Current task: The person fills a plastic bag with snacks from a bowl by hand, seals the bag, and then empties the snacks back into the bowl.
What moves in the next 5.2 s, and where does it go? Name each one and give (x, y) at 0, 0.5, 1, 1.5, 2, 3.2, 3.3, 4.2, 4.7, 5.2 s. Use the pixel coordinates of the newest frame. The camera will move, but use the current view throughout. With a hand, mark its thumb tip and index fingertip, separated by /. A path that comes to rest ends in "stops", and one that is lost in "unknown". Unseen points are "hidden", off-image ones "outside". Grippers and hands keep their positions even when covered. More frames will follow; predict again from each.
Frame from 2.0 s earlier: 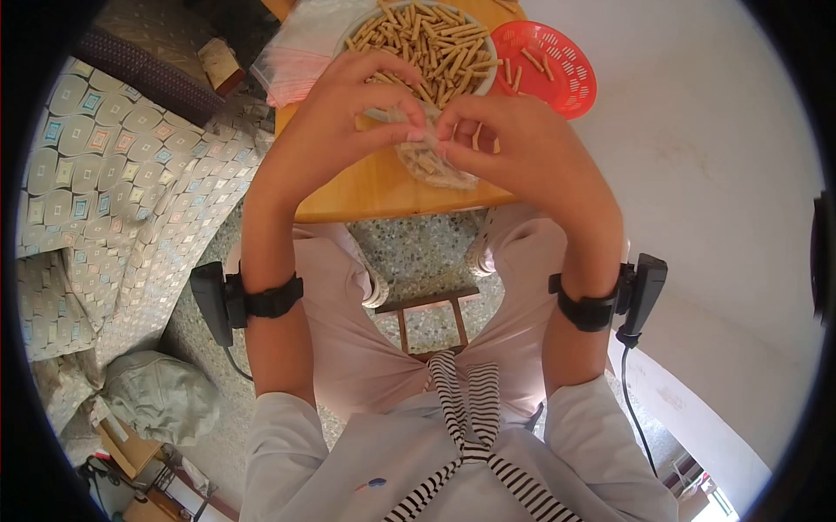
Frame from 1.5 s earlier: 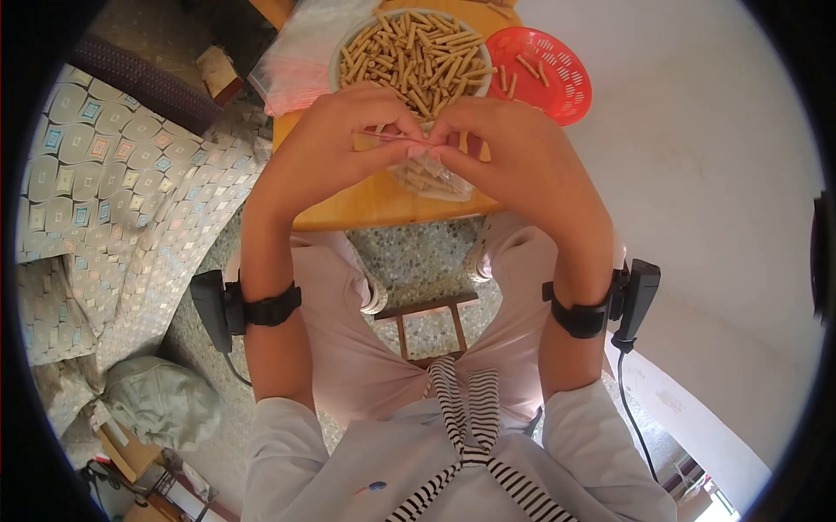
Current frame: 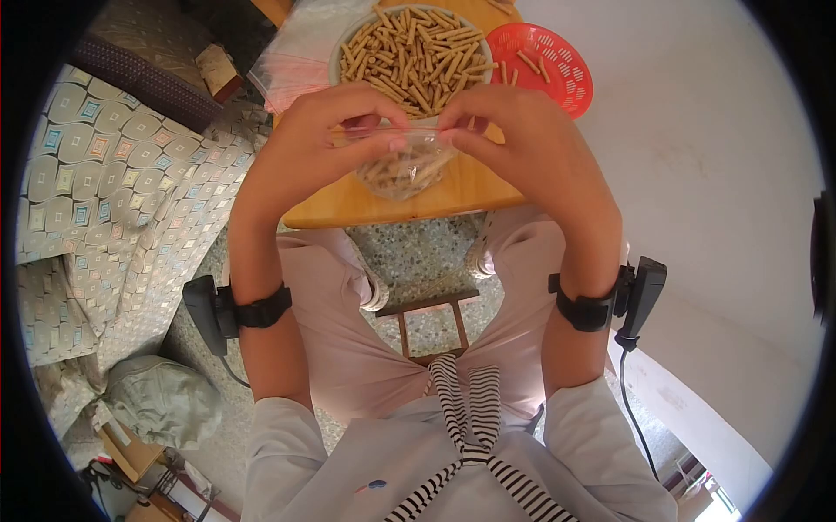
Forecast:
clear zip bag full of snack sticks: (404, 163) (406, 167) (408, 171) (407, 173) (410, 166) (391, 162) (389, 161) (379, 158) (344, 115) outside
left hand: (398, 146)/(391, 130) (404, 145)/(395, 133) (410, 149)/(403, 134) (397, 150)/(393, 137) (390, 152)/(391, 129) (301, 154)/(293, 146) (292, 153)/(287, 148) (339, 148)/(353, 132) (274, 88)/(282, 79) outside
right hand: (455, 132)/(458, 119) (446, 138)/(447, 121) (444, 138)/(446, 119) (438, 141)/(448, 126) (448, 146)/(461, 134) (463, 140)/(477, 132) (461, 141)/(475, 132) (403, 192)/(434, 87) (382, 201)/(413, 81) (387, 156)/(425, 76)

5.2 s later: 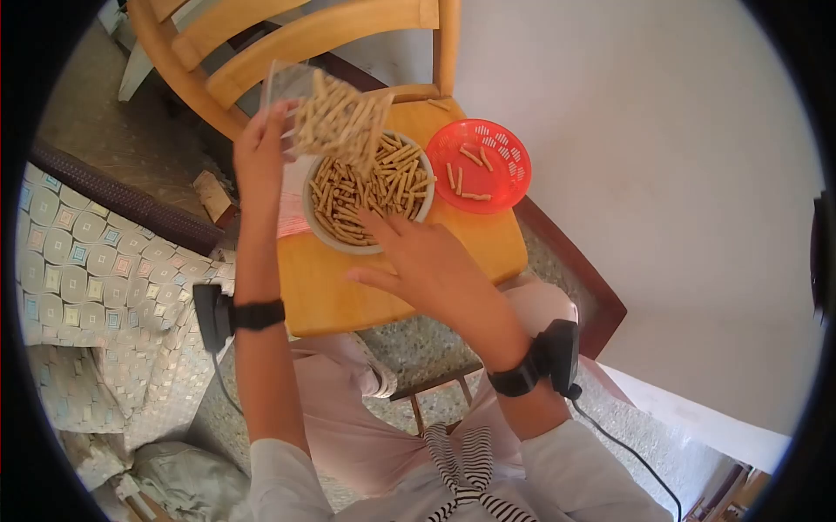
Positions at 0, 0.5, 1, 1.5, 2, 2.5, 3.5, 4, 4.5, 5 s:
clear zip bag full of snack sticks: (333, 117) (400, 102) (386, 109) stops
clear zip bag with red seal line: hidden hidden hidden hidden (284, 179) (342, 234) (361, 226) (354, 223) (359, 206) (354, 203)
left hand: (282, 106)/(293, 107) (363, 81)/(371, 90) (326, 96)/(324, 87) (290, 201)/(289, 176) (269, 189)/(264, 181) (324, 200)/(321, 190) (340, 218)/(339, 202) (330, 228)/(334, 193) (343, 231)/(336, 178) (333, 228)/(319, 186)
right hand: (350, 284)/(370, 209) (371, 290)/(382, 242) (374, 290)/(383, 243) (375, 287)/(381, 243) (370, 281)/(371, 237) (358, 238)/(376, 196) (371, 232)/(362, 176) (390, 231)/(380, 182) (379, 214)/(394, 194) (367, 221)/(382, 156)

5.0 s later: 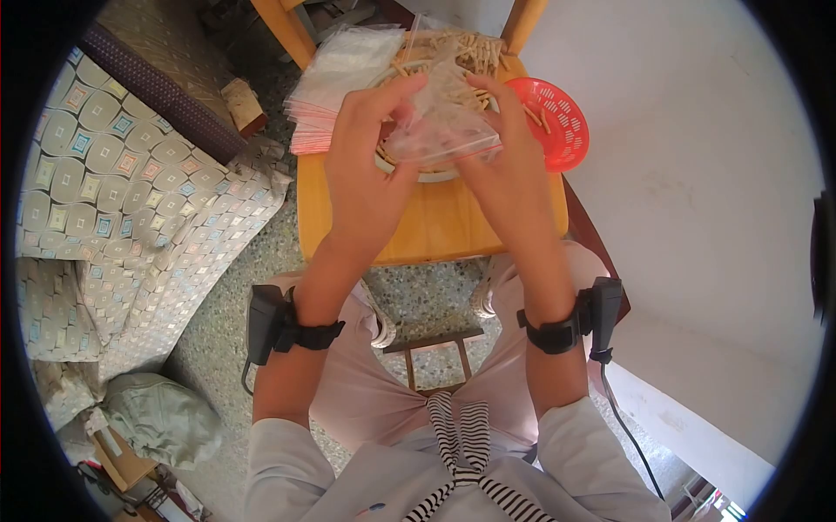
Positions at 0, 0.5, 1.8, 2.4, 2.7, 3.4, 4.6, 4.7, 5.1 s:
clear zip bag with red seal line: (441, 117) (431, 137) (380, 176) (407, 226) (426, 235) (409, 207) (380, 125) (384, 120) (379, 115)
left hand: (411, 138)/(418, 84) (413, 132)/(415, 70) (380, 145)/(367, 113) (370, 160)/(369, 152) (390, 198)/(385, 191) (381, 193)/(381, 175) (327, 111)/(312, 109) (335, 114)/(318, 117) (324, 109)/(303, 131)
right hand: (444, 142)/(477, 81) (452, 141)/(461, 97) (427, 166)/(421, 157) (423, 160)/(421, 148) (422, 155)/(425, 151) (396, 151)/(400, 140) (399, 104)/(401, 93) (405, 93)/(407, 76) (406, 92)/(423, 80)

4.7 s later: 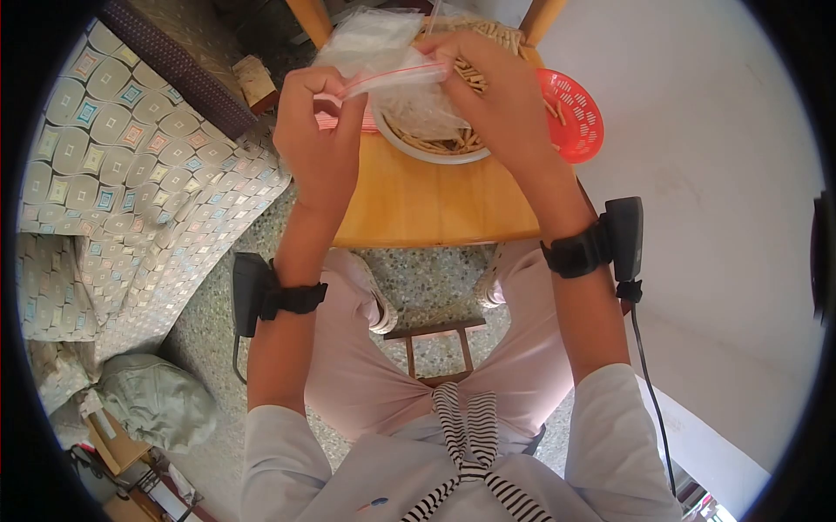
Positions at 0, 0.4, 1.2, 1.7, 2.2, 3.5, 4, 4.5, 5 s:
clear zip bag with red seal line: (408, 97) (403, 91) (425, 90) (414, 89) (417, 101) (370, 159) (382, 189) (386, 195) (394, 196)
tan snack stick: hidden hidden hidden hidden hidden hidden hidden (438, 128) (444, 95)
left hand: (357, 88)/(340, 88) (346, 81)/(324, 102) (393, 104)/(368, 32) (386, 102)/(377, 71) (390, 107)/(390, 69) (365, 138)/(351, 92) (379, 142)/(365, 117) (400, 116)/(386, 101) (433, 111)/(433, 93)
right hand: (432, 70)/(434, 54) (432, 70)/(450, 59) (435, 96)/(427, 53) (448, 86)/(452, 60) (440, 94)/(447, 68) (391, 161)/(378, 124) (449, 140)/(439, 114) (435, 137)/(438, 126) (433, 105)/(434, 90)

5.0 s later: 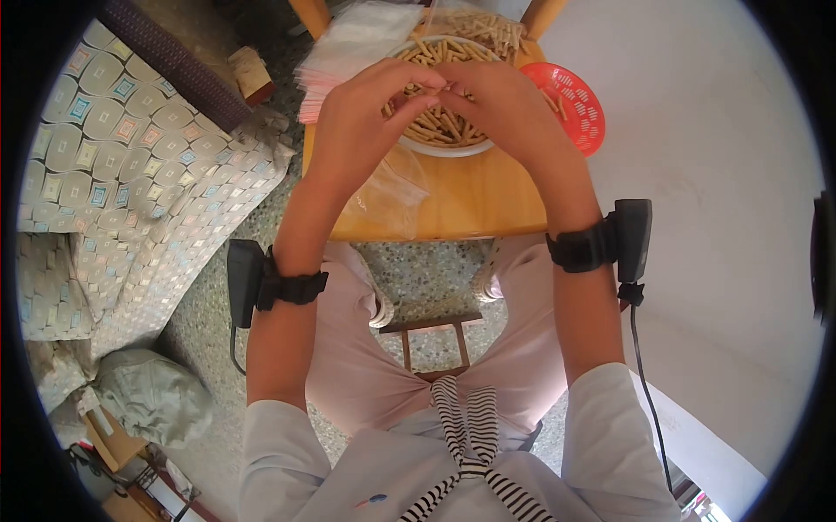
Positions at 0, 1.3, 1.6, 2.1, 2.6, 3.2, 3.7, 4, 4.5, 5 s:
clear zip bag with red seal line: (392, 191) (385, 188) (390, 190) (371, 181) (387, 167) (379, 187) stops
tan snack stick: (444, 87) (416, 101) (396, 144) (386, 153) hidden hidden hidden hidden hidden hidden
tan snack stick: hidden hidden hidden hidden hidden hidden (412, 93) (418, 76) (409, 55) (429, 83)
left hand: (433, 103)/(433, 84) (387, 119)/(359, 112) (387, 143)/(363, 132) (375, 124)/(365, 113) (381, 126)/(375, 117) (398, 127)/(392, 110) (416, 109)/(412, 75) (415, 88)/(409, 68) (387, 61)/(385, 64) (428, 92)/(408, 79)
right hand: (433, 97)/(434, 82) (436, 100)/(440, 85) (416, 137)/(414, 127) (397, 162)/(391, 151) (454, 110)/(443, 92) (444, 116)/(438, 104) (416, 92)/(417, 78) (427, 84)/(430, 70) (434, 59)/(442, 49) (417, 80)/(425, 67)

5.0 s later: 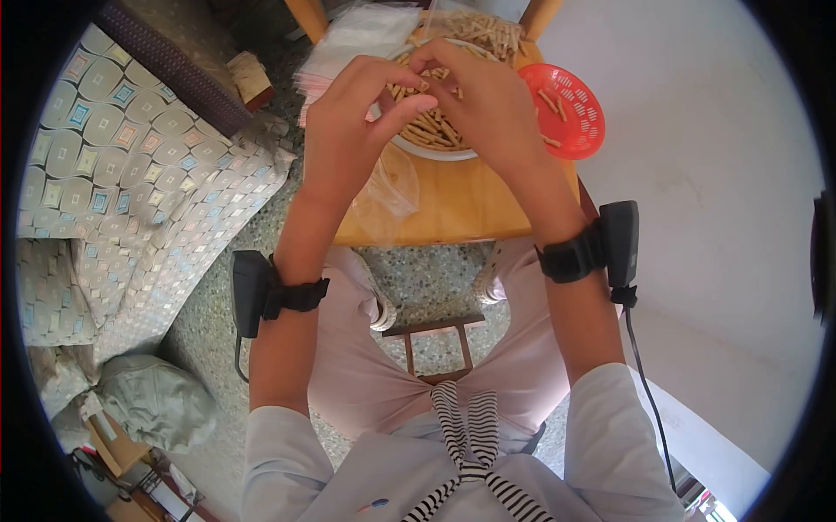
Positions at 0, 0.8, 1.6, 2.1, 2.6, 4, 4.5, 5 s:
clear zip bag with red seal line: (387, 192) (379, 198) (366, 155) (376, 182) (375, 178) (374, 176) (388, 186) (388, 187)
tan snack stick: (428, 86) (391, 166) (373, 131) (386, 170) (387, 162) (390, 166) (399, 169) (397, 169)
tan snack stick: hidden hidden hidden hidden hidden (396, 69) (432, 89) (431, 88)
left hand: (428, 95)/(408, 83) (382, 166)/(366, 139) (358, 97)/(360, 76) (379, 137)/(368, 94) (387, 118)/(382, 82) (385, 81)/(376, 62) (427, 97)/(427, 83) (431, 100)/(428, 82)
right hand: (416, 84)/(424, 71) (408, 167)/(409, 165) (401, 142)/(418, 139) (472, 122)/(460, 115) (473, 141)/(466, 135) (431, 83)/(427, 69) (435, 89)/(433, 75) (433, 88)/(431, 75)

